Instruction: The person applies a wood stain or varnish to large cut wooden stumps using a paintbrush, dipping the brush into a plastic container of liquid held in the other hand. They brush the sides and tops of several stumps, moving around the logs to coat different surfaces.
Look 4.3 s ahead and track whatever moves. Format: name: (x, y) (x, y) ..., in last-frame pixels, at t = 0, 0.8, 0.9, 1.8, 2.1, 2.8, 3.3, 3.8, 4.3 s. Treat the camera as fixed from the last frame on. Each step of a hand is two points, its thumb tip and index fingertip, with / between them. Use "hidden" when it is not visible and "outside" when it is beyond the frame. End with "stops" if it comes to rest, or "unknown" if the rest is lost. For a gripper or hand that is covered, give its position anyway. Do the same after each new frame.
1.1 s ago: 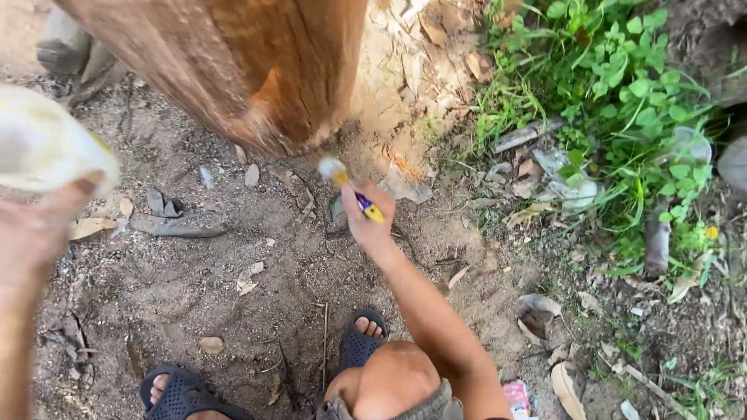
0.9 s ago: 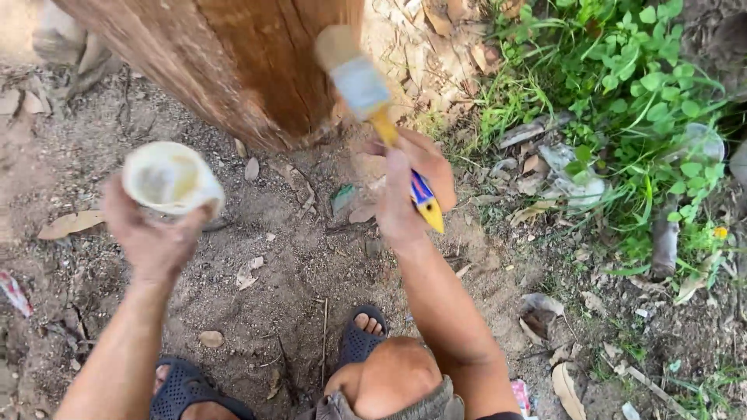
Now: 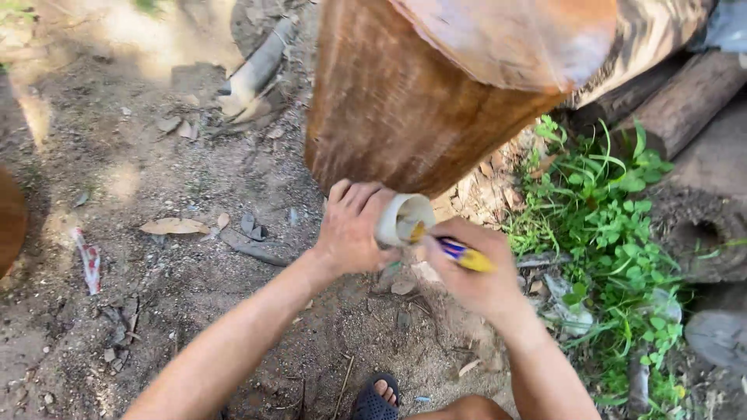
yellow-handled paintbrush: (441, 244) (413, 135) (406, 152) (303, 99) (302, 86) (264, 58) (264, 2) (362, 176) (365, 187)
translucent plastic cup: (400, 219) (250, 16) (236, 12) (242, 4) outside outside outside (221, 9) (301, 98)
left hand: (399, 246)/(387, 191) (264, 64)/outside (255, 61)/outside (257, 52)/outside (246, 45)/outside (210, 31)/outside (211, 36)/outside (234, 49)/outside (287, 128)/(292, 53)
right hand: (425, 244)/(429, 238) (402, 167)/(393, 161) (394, 169)/(389, 168) (298, 142)/(286, 106) (295, 126)/(286, 103) (243, 83)/(250, 70) outside (362, 202)/(358, 181) (356, 203)/(358, 183)

